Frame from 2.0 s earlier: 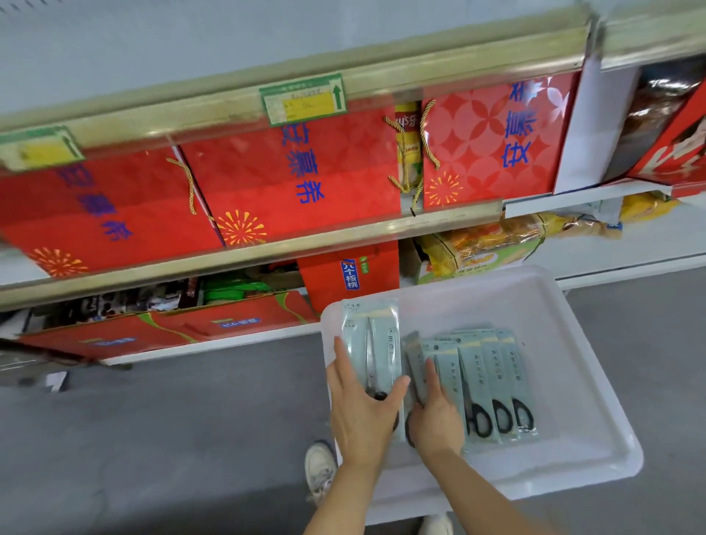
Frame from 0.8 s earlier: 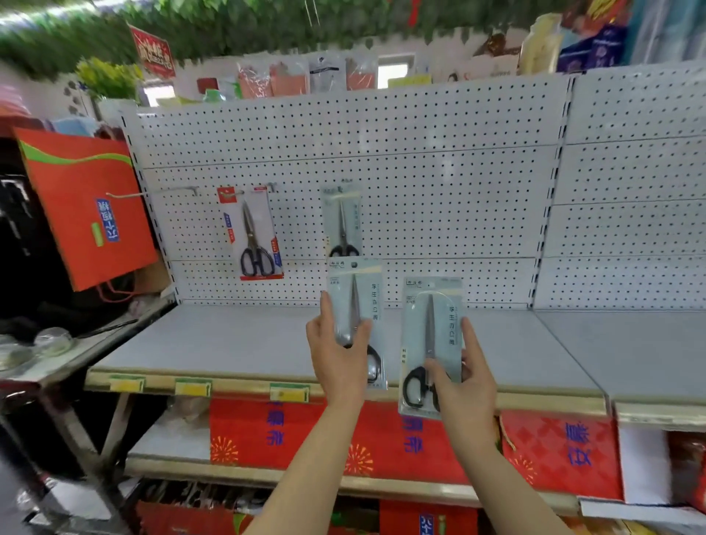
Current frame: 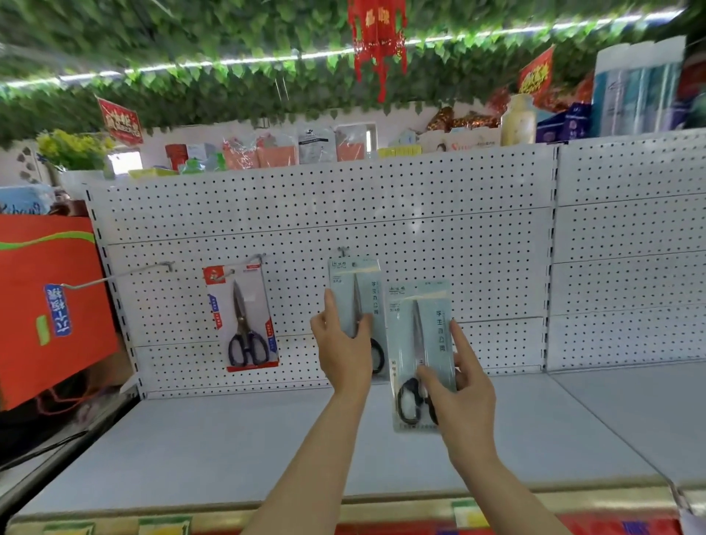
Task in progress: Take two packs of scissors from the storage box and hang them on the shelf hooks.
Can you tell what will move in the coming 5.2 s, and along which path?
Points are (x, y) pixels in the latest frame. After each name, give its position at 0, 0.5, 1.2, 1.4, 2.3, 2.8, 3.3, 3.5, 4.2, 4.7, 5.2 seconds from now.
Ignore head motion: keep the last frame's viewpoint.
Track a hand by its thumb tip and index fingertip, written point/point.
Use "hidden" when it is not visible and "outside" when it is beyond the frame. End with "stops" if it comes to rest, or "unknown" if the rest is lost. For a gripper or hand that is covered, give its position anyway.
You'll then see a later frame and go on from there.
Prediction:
pale green scissors pack: (421, 354) (407, 351) (357, 316) (358, 320) (353, 309) stops
left hand: (365, 312)/(326, 288) (362, 313)/(326, 292) (357, 286)/(343, 250) (360, 292)/(346, 254) (350, 293)/(336, 259) (443, 342)/(423, 290) outside outside outside outside outside
right hand: (420, 367)/(452, 320) (407, 364)/(435, 318) (353, 319)/(380, 285) (354, 328)/(380, 293) (386, 315)/(395, 287) (503, 340)/(513, 297) outside outside outside outside outside

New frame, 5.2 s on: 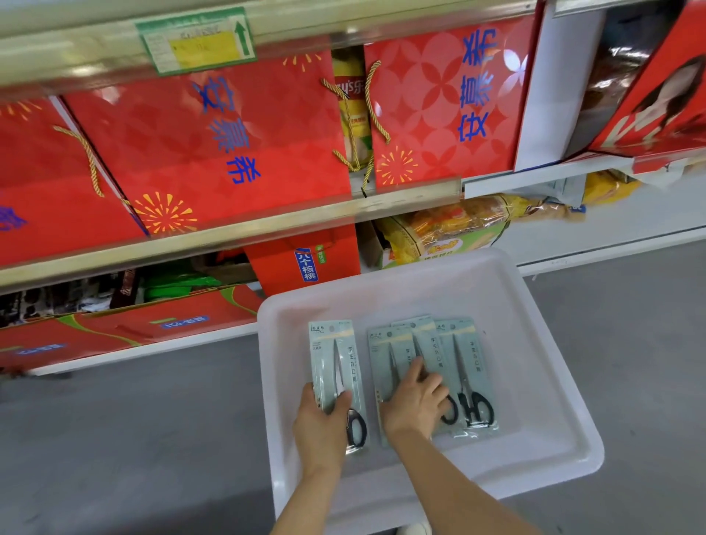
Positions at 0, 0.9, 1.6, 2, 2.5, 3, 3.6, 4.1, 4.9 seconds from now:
pale green scissors pack: (336, 384) outside hidden hidden hidden hidden hidden hidden hidden
pale green scissors pack: (394, 377) (311, 206) hidden hidden hidden hidden hidden hidden hidden
left hand: (345, 392)/(336, 386) (163, 223)/outside unknown
right hand: (396, 400)/(422, 360) (318, 224)/(354, 95) unknown

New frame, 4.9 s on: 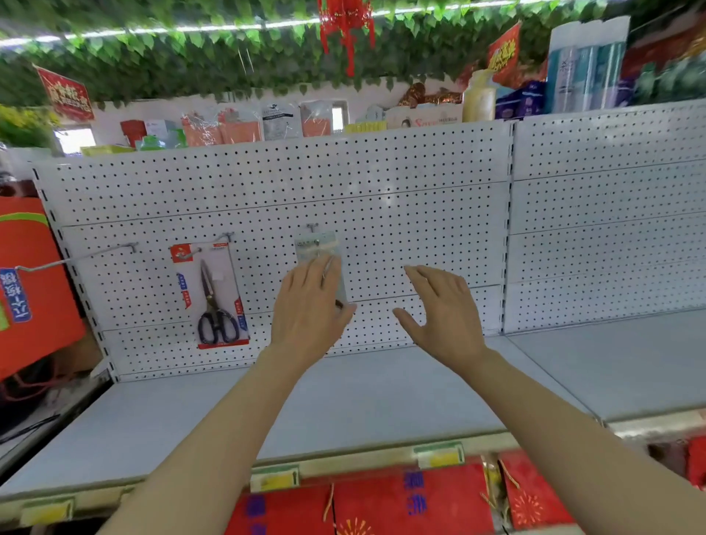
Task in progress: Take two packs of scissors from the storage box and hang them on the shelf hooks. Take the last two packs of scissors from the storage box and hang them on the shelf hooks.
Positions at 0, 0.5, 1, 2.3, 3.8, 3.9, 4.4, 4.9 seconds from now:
pale green scissors pack: hidden outside outside outside (311, 323) (312, 312) (319, 288) (315, 281)
pale green scissors pack: hidden outside outside outside (391, 336) (391, 326) (372, 300) (354, 298)
left hand: (351, 304)/(332, 257) (515, 444)/(491, 388) outside outside (322, 326)/(277, 290) (322, 313)/(276, 278) (331, 290)/(292, 256) (329, 287)/(295, 256)
right hand: (396, 305)/(409, 268) (581, 441)/(584, 393) outside outside (370, 367)/(419, 310) (371, 354)/(419, 298) (354, 332)/(399, 275) (336, 330)/(380, 271)

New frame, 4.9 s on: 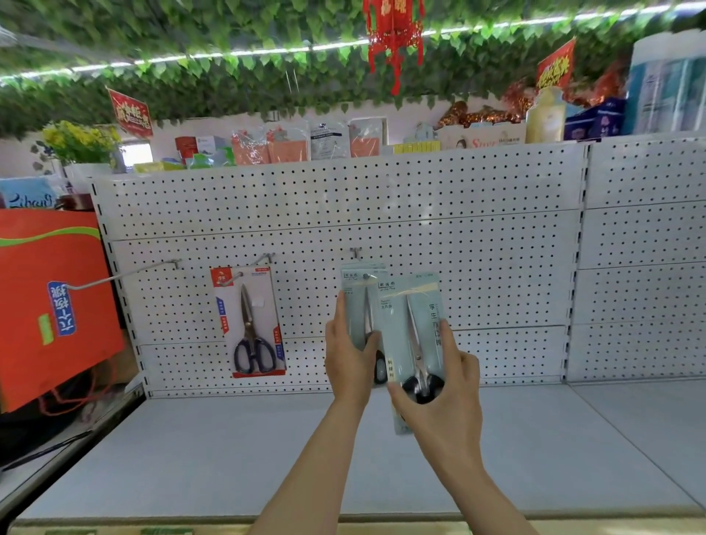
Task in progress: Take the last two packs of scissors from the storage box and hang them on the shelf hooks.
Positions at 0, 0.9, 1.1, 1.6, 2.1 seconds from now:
pale green scissors pack: (415, 351) (370, 319) (366, 317) (364, 311) (363, 309)
left hand: (378, 327)/(342, 289) (370, 301)/(355, 266) (365, 300)/(354, 264) (365, 297)/(352, 261) (361, 304)/(344, 260)
right hand: (389, 385)/(446, 319) (348, 352)/(394, 304) (348, 344)/(390, 302) (351, 338)/(386, 299) (355, 340)/(388, 292)

